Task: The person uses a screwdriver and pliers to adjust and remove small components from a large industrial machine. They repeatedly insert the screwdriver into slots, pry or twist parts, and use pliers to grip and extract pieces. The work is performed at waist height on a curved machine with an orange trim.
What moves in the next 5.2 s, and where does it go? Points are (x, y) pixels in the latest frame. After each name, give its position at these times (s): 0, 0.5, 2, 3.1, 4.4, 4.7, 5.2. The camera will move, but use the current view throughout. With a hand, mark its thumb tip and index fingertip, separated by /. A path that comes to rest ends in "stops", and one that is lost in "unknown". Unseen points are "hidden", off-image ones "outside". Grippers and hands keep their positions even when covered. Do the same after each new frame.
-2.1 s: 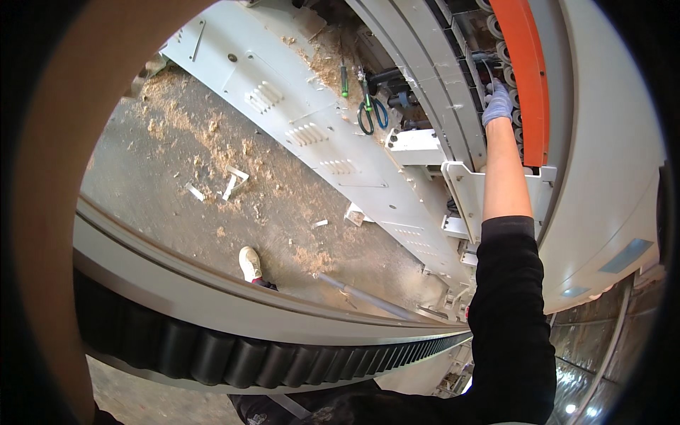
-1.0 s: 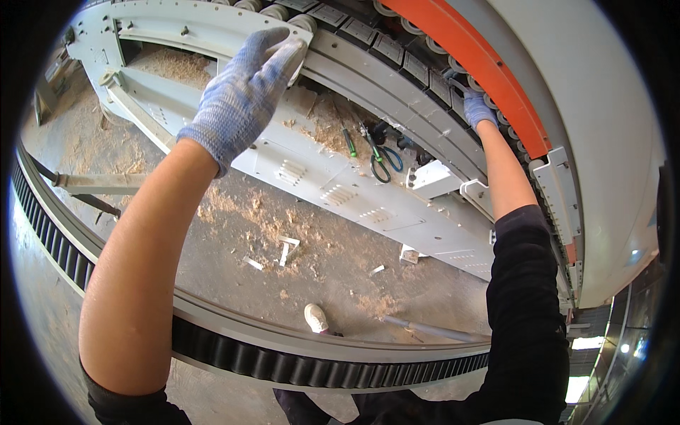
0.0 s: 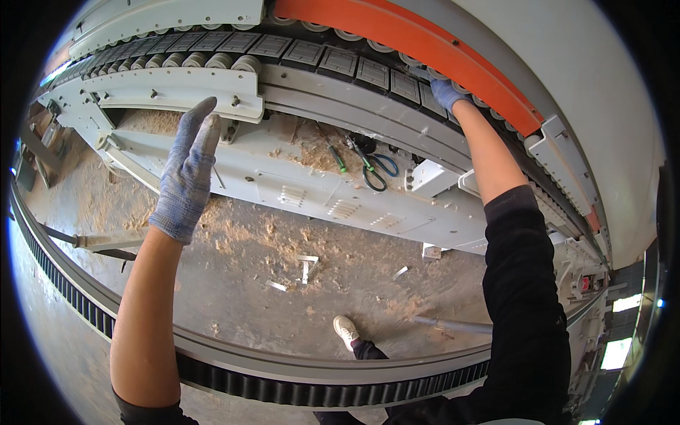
long screwdriver with green and black handle: (331, 148) (331, 148) (331, 148) (331, 148) (333, 150) (338, 146) (365, 200)
left hand: (211, 125)/(213, 100) (206, 122)/(209, 105) (208, 127)/(212, 107) (208, 124)/(210, 109) (211, 154)/(218, 104) (205, 147)/(219, 106) (255, 154)/(244, 128)
right hand: (452, 74)/(444, 60) (432, 77)/(436, 63) (426, 71)/(427, 60) (429, 74)/(433, 66) (335, 164)/(339, 156) (339, 160)/(344, 146) (384, 221)/(370, 204)

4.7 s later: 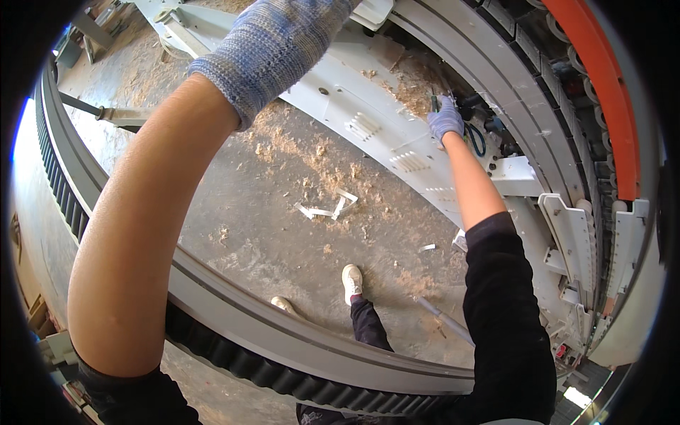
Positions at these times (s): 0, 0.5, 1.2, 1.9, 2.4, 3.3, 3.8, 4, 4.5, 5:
long screwdriver with green and black handle: (433, 98) (472, 174) (507, 210) (559, 302) (539, 282) (580, 128) (585, 123) (587, 123) (591, 137) (602, 151)
left hand: (324, 11)/outside (396, 50)/(379, 18) (391, 27)/(348, 38) (441, 215)/(415, 189) (431, 296)/(436, 279) (427, 69)/(403, 64) (390, 54)/(372, 52) (381, 53)/(365, 52) (385, 65)/(370, 57) (371, 55)/(359, 52)
right hand: (431, 112)/(440, 100) (473, 202)/(465, 176) (468, 220)/(482, 184) (500, 283)/(499, 257) (494, 250)/(495, 234) (575, 147)/(569, 130) (578, 145)/(575, 131) (578, 148)/(576, 134) (581, 155)/(578, 143) (588, 174)/(588, 152)

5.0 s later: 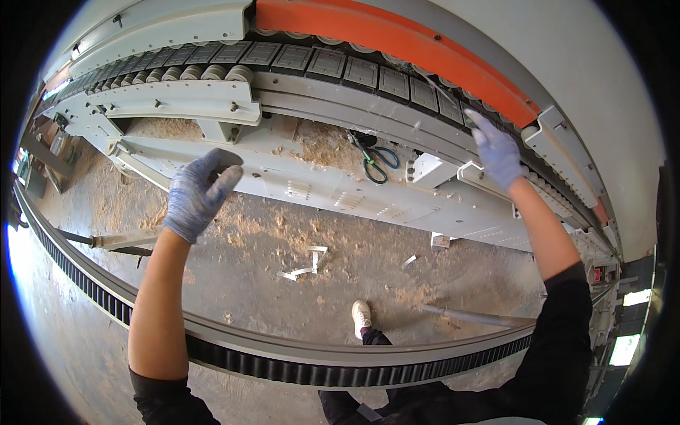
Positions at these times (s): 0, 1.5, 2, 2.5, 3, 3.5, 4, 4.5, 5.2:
long screwdriver with green and black handle: (459, 108) (439, 98) (462, 110) (443, 99) (446, 100) (458, 108) (444, 99) (454, 110) (452, 102)
left hand: (239, 169)/(238, 166) (253, 188)/(250, 179) (250, 185)/(247, 178) (244, 181)/(241, 174) (243, 182)/(241, 175) (253, 182)/(249, 172) (248, 180)/(243, 171) (254, 183)/(251, 176) (256, 187)/(250, 176)
right hand: (478, 130)/(469, 111) (457, 114)/(447, 100) (475, 127)/(467, 109) (460, 117)/(449, 101) (466, 120)/(457, 106) (474, 124)/(465, 108) (464, 118)/(456, 106) (468, 128)/(461, 110) (470, 121)/(461, 107)

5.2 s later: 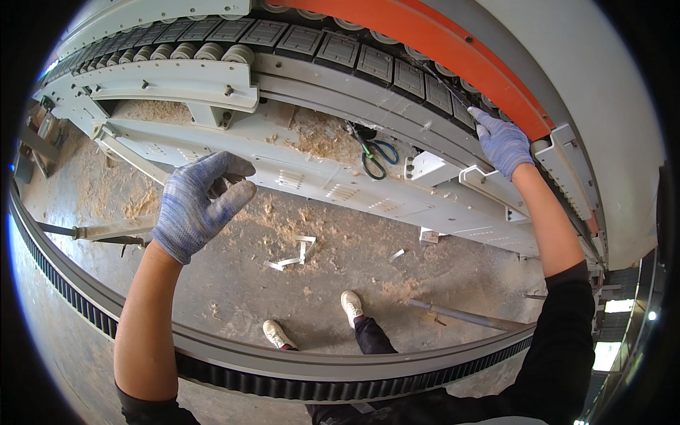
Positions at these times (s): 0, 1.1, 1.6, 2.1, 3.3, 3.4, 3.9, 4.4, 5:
long screwdriver with green and black handle: (464, 104) (465, 107) (452, 97) (449, 93) (463, 108) (460, 106) (457, 112) (459, 108) (454, 113)
left hand: (253, 188)/(246, 173) (254, 186)/(247, 172) (250, 183)/(244, 172) (252, 182)/(245, 172) (253, 179)/(244, 172) (253, 179)/(243, 171) (255, 177)/(242, 157) (258, 181)/(245, 159) (261, 177)/(249, 164)
right hand: (481, 126)/(473, 110) (481, 130)/(473, 111) (470, 120)/(461, 102) (469, 117)/(460, 97) (475, 127)/(468, 110) (470, 122)/(462, 107) (466, 116)/(454, 106) (464, 115)/(457, 102) (461, 121)/(452, 107)

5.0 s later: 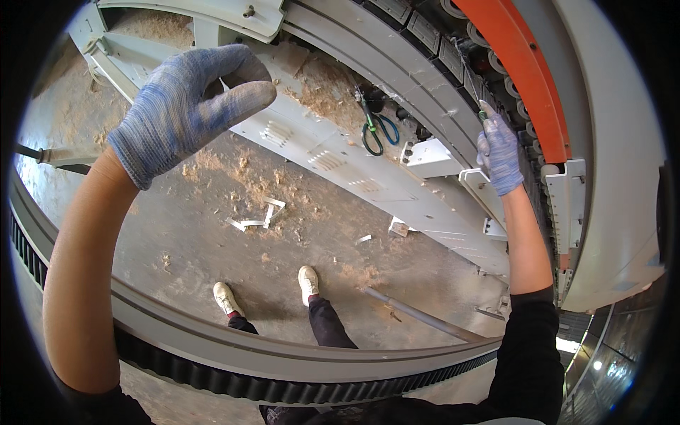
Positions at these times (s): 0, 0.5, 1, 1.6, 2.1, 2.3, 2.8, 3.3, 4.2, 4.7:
long screwdriver with green and black handle: (480, 110) (359, 153) (246, 105) (235, 105) (231, 100) (230, 99) (228, 96) (213, 100) (250, 94) (250, 112)
large scissors with dark teal handles: (374, 122) (374, 122) (374, 122) (368, 126) (354, 120) (344, 125) (313, 124) (306, 141) (251, 185) (291, 209)
small screwdriver with green and black handle: (370, 120) (370, 120) (370, 120) (370, 120) (354, 116) (348, 115) (328, 121) (339, 120) stops
left hand: (274, 97)/(254, 87) (291, 114)/(286, 104) (267, 105)/(259, 127) (233, 110)/(235, 122) (232, 105)/(236, 118) (231, 101)/(236, 116) (230, 98)/(235, 111) (239, 114)/(230, 106) (282, 130)/(271, 119) (270, 146)/(249, 125)
right hand: (485, 121)/(478, 104) (381, 164)/(341, 152) (293, 166)/(286, 155) (363, 148)/(373, 127) (355, 138)/(352, 137) (349, 137)/(341, 135) (328, 140)/(315, 140) (316, 156)/(300, 157) (267, 223)/(227, 166) (359, 217)/(273, 212)

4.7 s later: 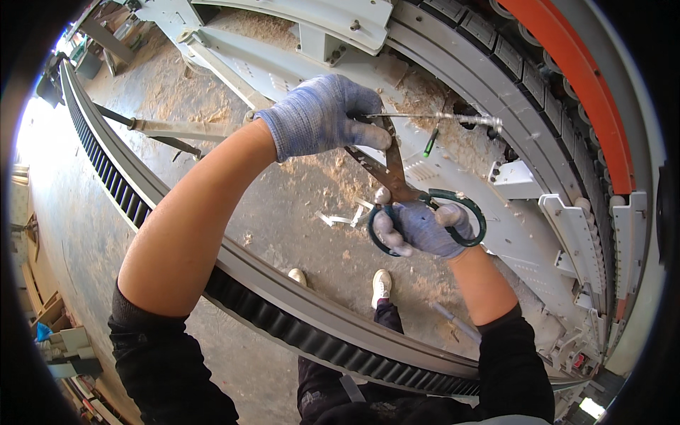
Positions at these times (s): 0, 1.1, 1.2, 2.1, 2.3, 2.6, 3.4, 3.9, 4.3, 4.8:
long screwdriver with green and black handle: (367, 116) (475, 197) (472, 199) (461, 184) (458, 195) (463, 187) (495, 237) (511, 278) (514, 262) (507, 276)
large scissors with dark teal handles: (404, 193) (548, 288) (546, 289) (520, 297) (520, 298) (524, 297) (581, 299) (579, 293) (578, 289) (573, 285)
left hand: (383, 146)/(363, 126) (499, 217)/(489, 196) (496, 215)/(485, 195) (481, 209)/(465, 194) (478, 216)/(462, 193) (483, 199)/(457, 188) (498, 238)/(491, 247) (513, 276)/(507, 291) (514, 262)/(510, 279) (510, 282)/(497, 294)
right hand: (450, 214)/(377, 202) (500, 291)/(529, 255) (499, 292)/(526, 255) (484, 299)/(508, 261) (482, 300)/(506, 263) (482, 300)/(506, 262) (541, 301)/(531, 248) (525, 280)/(533, 238) (529, 278)/(535, 240) (516, 264)/(534, 237)

